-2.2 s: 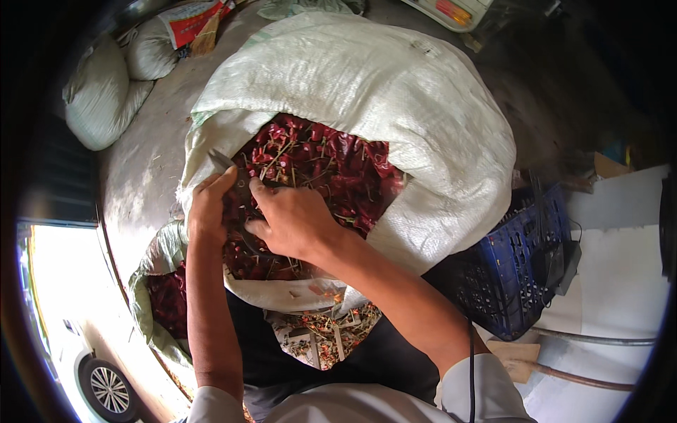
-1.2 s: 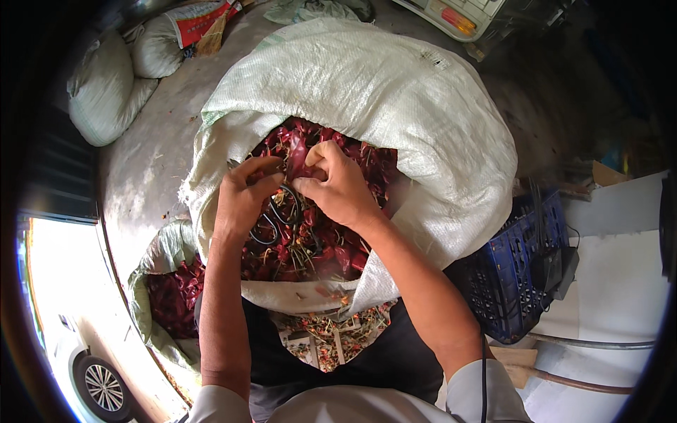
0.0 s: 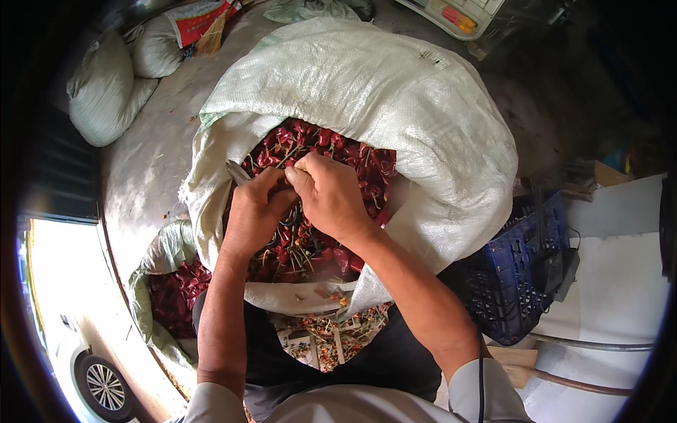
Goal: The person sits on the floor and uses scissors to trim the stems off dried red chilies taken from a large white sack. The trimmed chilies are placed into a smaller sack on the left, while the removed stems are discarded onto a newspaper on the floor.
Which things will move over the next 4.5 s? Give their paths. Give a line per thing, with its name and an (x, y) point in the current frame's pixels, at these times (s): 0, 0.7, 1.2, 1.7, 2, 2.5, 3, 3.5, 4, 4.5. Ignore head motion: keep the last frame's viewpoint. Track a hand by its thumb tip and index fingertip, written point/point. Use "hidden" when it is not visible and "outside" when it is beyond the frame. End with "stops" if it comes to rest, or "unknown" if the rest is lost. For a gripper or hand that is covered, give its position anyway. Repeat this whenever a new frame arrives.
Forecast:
dried red chili: hidden hidden (295, 162) (287, 176) (285, 187) (288, 186) (290, 193) (253, 174) (245, 180) hidden
left hand: (290, 195)/(287, 181) (255, 168)/(254, 167) (274, 170)/(288, 181) (284, 188)/(279, 162) (291, 198)/(289, 171) (298, 195)/(298, 180) (296, 195)/(292, 181) (267, 172)/(260, 167) (269, 175)/(266, 171) (261, 168)/(258, 167)
right hand: (288, 171)/(299, 175) (308, 189)/(321, 185) (297, 170)/(304, 160) (283, 187)/(300, 179) (297, 192)/(310, 188) (296, 170)/(298, 176) (349, 124)/(336, 134) (315, 227)/(323, 211) (327, 188)/(334, 182) (337, 181)/(347, 179)

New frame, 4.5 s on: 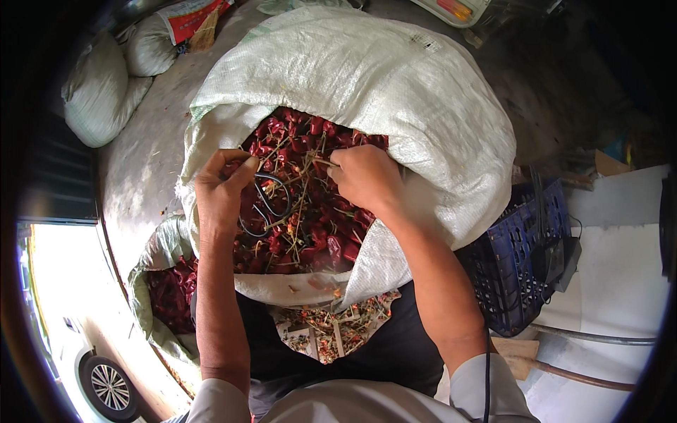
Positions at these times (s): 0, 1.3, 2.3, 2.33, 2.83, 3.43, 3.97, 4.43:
left hand: (254, 157)/(251, 157) (283, 173)/(283, 161) (307, 169)/(302, 152) (307, 170)/(302, 152) (295, 165)/(293, 153) (258, 163)/(260, 155) (262, 170)/(255, 153) (281, 172)/(272, 165)
right hand: (332, 168)/(342, 167) (303, 171)/(308, 142) (313, 150)/(316, 160) (314, 150)/(316, 160) (299, 147)/(302, 156) (302, 252)/(305, 246) (385, 148)/(379, 138) (294, 173)/(302, 159)

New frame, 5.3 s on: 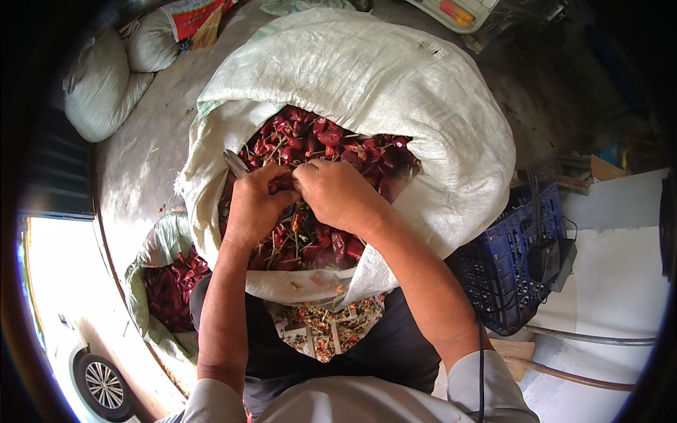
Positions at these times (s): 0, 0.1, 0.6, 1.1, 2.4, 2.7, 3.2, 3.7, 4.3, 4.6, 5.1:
dried red chili: (282, 184) (281, 184) (277, 183) (246, 166) hidden hidden hidden hidden hidden hidden hidden
dried red chili: hidden hidden hidden hidden hidden (290, 175) (287, 167) (159, 234) hidden hidden hidden
dried red chili: hidden hidden hidden hidden hidden hidden hidden hidden (307, 194) (300, 186) (302, 216)
left hand: (294, 196)/(288, 177) (293, 197)/(289, 177) (296, 191)/(290, 182) (270, 164)/(263, 155) (282, 179)/(283, 164) (283, 180)/(286, 162) (293, 177)/(292, 169) (168, 234)/(169, 230) (276, 203)/(268, 185) (297, 189)/(296, 175) (302, 218)/(300, 194)
right hand: (303, 184)/(306, 183) (302, 185)/(307, 183) (321, 149)/(327, 157) (337, 194)/(339, 185) (293, 167)/(305, 167) (296, 159)/(305, 161) (311, 145)/(305, 155) (298, 258)/(318, 255) (314, 205)/(322, 188) (308, 196)/(313, 184) (304, 201)/(306, 203)

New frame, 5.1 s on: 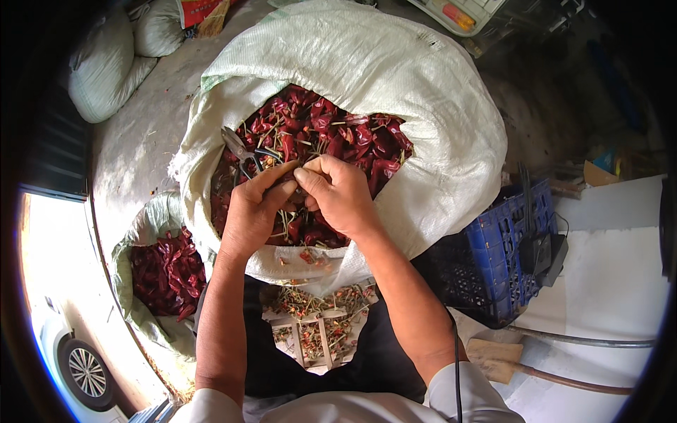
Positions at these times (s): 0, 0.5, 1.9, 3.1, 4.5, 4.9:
dried red chili: hidden hidden (275, 189) (279, 206) hidden hidden
left hand: (294, 192)/(295, 168) (273, 179)/(272, 169) (274, 175)/(276, 163) (285, 212)/(283, 201) (262, 174)/(253, 181) (278, 196)/(280, 162)
right hand: (298, 173)/(300, 177) (297, 188)/(300, 189) (274, 222)/(284, 218) (291, 195)/(307, 202) (329, 163)/(338, 153) (294, 173)/(293, 175)

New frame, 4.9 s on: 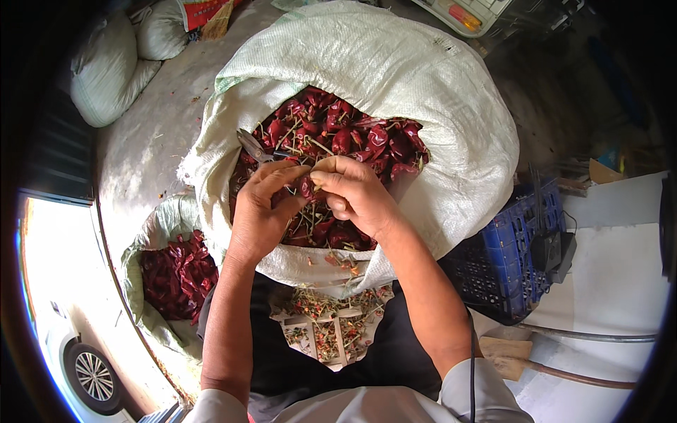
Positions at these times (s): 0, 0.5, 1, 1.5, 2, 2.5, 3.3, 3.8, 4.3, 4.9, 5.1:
dried red chili: (307, 187) (294, 188) (301, 185) (308, 183) (282, 180) (253, 163) hidden hidden hidden hidden hidden
dried red chili: hidden hidden hidden hidden hidden hidden (304, 153) (310, 185) (315, 192) (297, 186) (290, 184)
left hand: (300, 199)/(302, 165) (294, 198)/(294, 177) (303, 204)/(300, 195) (303, 191)/(301, 183) (297, 183)/(294, 176) (275, 157)/(275, 160) (297, 164)/(294, 158) (317, 198)/(319, 168) (321, 207)/(315, 186) (313, 193)/(308, 176) (314, 186)/(309, 171)
right hand: (317, 176)/(316, 178) (304, 189)/(317, 182) (309, 186)/(322, 191) (321, 165)/(324, 173) (365, 124)/(354, 139) (376, 171)/(381, 168) (328, 167)/(329, 158) (327, 179)/(329, 170) (321, 184)/(328, 174) (317, 167)/(323, 173) (316, 163)/(314, 173)

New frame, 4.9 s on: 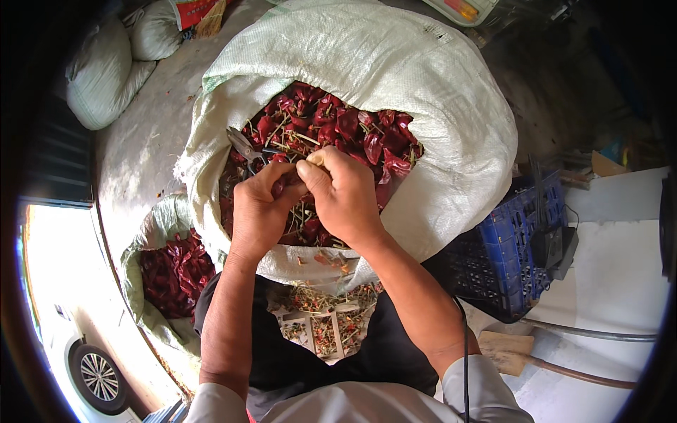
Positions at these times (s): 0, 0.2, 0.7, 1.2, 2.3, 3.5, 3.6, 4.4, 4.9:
dried red chili: (284, 184) (276, 182) (246, 174) hidden hidden hidden hidden hidden hidden
left hand: (302, 191)/(296, 173) (300, 183)/(295, 169) (273, 168)/(261, 168) (235, 153)/(235, 164) (252, 180)/(249, 161) (286, 199)/(282, 181) (295, 196)/(289, 179) (293, 222)/(275, 215) (294, 182)/(293, 146)
right hand: (302, 165)/(309, 170) (300, 161)/(300, 170) (312, 207)/(327, 197) (326, 166)/(329, 162) (292, 197)/(297, 192) (299, 177)/(292, 176) (299, 178)/(295, 171) (378, 154)/(383, 143) (329, 168)/(326, 151)

